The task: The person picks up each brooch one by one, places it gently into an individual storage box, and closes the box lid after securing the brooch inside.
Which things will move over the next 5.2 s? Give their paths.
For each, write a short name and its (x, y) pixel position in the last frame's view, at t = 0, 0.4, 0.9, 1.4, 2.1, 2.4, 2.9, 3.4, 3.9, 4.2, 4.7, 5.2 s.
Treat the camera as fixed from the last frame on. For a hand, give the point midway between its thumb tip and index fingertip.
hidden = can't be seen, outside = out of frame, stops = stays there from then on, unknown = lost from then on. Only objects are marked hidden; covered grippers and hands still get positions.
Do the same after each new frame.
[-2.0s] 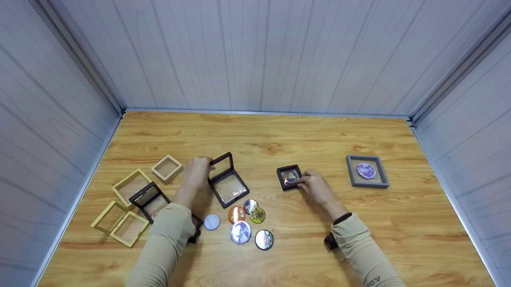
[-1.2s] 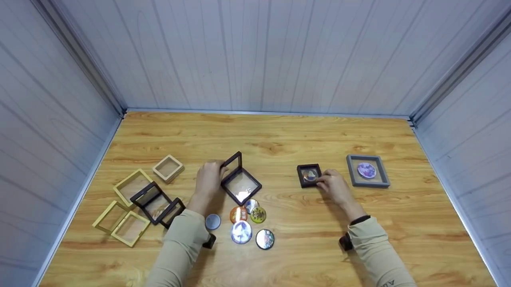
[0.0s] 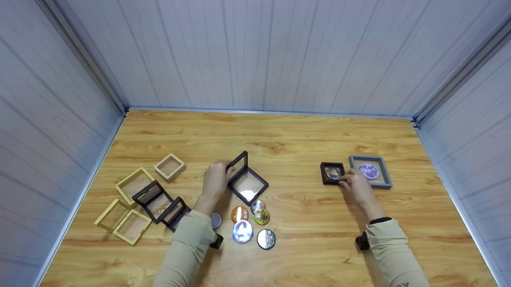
right hand: (337, 179) (337, 179) (330, 178) (309, 185) (277, 204) (261, 215) (245, 225) (238, 232) (239, 233) (237, 232) stops

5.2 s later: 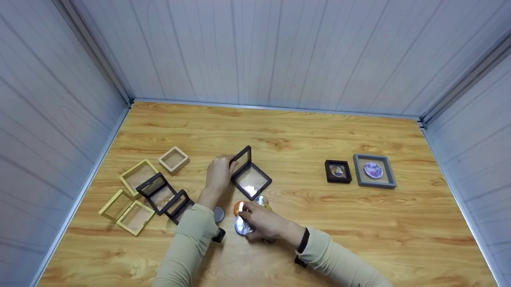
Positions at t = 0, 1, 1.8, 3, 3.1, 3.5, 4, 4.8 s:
large blue and white round brooch: (244, 226) (253, 190) (250, 181) stops
left hand: (235, 159) (235, 160) (235, 160) (235, 160) (235, 160) (236, 160) (237, 162) (248, 176)
right hand: (241, 224) (249, 188) (247, 181) (254, 177) (257, 177) (264, 178) stops

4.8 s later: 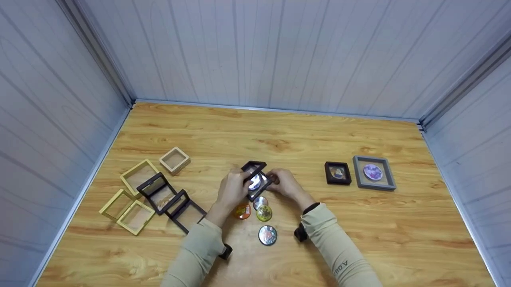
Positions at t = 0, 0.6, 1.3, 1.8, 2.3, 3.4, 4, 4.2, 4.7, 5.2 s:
large dark brown display box: (254, 179) (252, 178) (252, 179) (252, 180) (251, 181) (255, 179) (272, 178) (276, 177) (287, 176) (295, 175)
large blue and white round brooch: (254, 181) (254, 181) (254, 181) (254, 181) (251, 181) (256, 179) (272, 177) (276, 176) (287, 176) (295, 175)
small black hinged display box: (185, 212) (185, 212) (185, 212) (185, 212) (185, 212) (187, 213) (190, 212) (192, 210) (204, 206) (218, 200)
small pale blue round brooch: (218, 215) (218, 215) (218, 215) (218, 215) (218, 215) (218, 215) (218, 215) (220, 215) (225, 218) (231, 223)
left hand: (248, 177) (254, 191) (253, 193) (250, 191) (222, 190) (168, 202) (167, 203) (170, 203) (183, 199) (198, 193)
right hand: (263, 181) (264, 183) (263, 181) (266, 179) (261, 183) (263, 186) (277, 186) (280, 186) (291, 185) (299, 183)

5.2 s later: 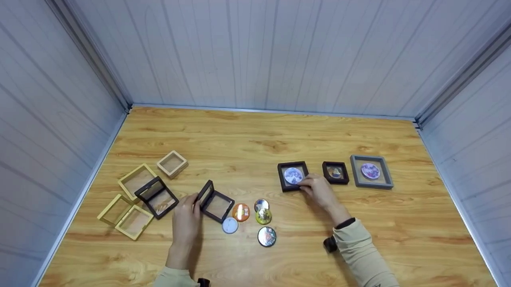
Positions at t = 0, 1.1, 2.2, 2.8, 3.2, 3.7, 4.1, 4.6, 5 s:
large dark brown display box: (293, 176) (302, 174) stops
large blue and white round brooch: (293, 175) (301, 173) stops
small black hinged display box: (215, 203) (225, 197) stops
left hand: (196, 196) (208, 188) stops
right hand: (297, 184) (304, 182) (296, 181) (272, 201) (264, 212) (255, 216) stops

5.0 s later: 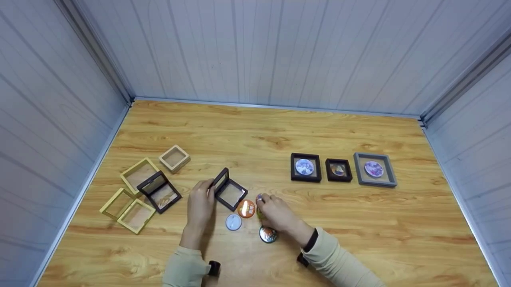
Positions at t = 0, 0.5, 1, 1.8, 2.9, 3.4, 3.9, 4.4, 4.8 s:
yellow round brooch: (261, 212) (258, 206) (243, 198) (230, 194) stops
left hand: (211, 182) (212, 182) (211, 182) (211, 182) (212, 182) (211, 182) (213, 183) (222, 189) (229, 197)
right hand: (258, 210) (253, 206) (238, 199) (227, 194) (228, 193) (241, 188) (242, 190) stops

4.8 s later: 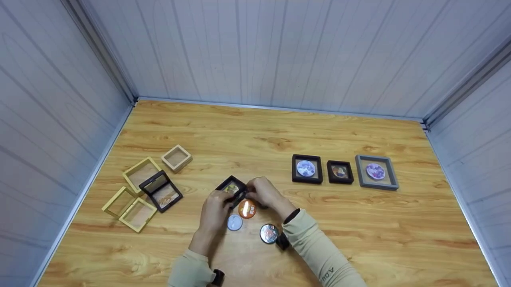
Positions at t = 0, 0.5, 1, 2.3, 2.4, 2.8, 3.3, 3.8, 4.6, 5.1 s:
small black hinged display box: (232, 191) (232, 191) (232, 192) (238, 187) (240, 185) (250, 181) (259, 176) (264, 173) (271, 169) (274, 166)
yellow round brooch: (232, 191) (232, 191) (232, 191) (238, 186) (240, 185) (250, 180) (260, 175) (264, 172) (271, 168) (274, 166)
black hinged display box: (161, 191) (161, 191) (161, 191) (161, 191) (167, 192) (165, 192) (171, 190) (187, 186) (218, 184) (230, 184)
left hand: (230, 197) (231, 203) (233, 203) (158, 175) (154, 175) (146, 179) (152, 179) (170, 172) (205, 170) (218, 169)
right hand: (244, 193) (242, 192) (242, 188) (243, 192) (245, 190) (253, 186) (261, 182) (266, 179) (270, 175) (274, 173)

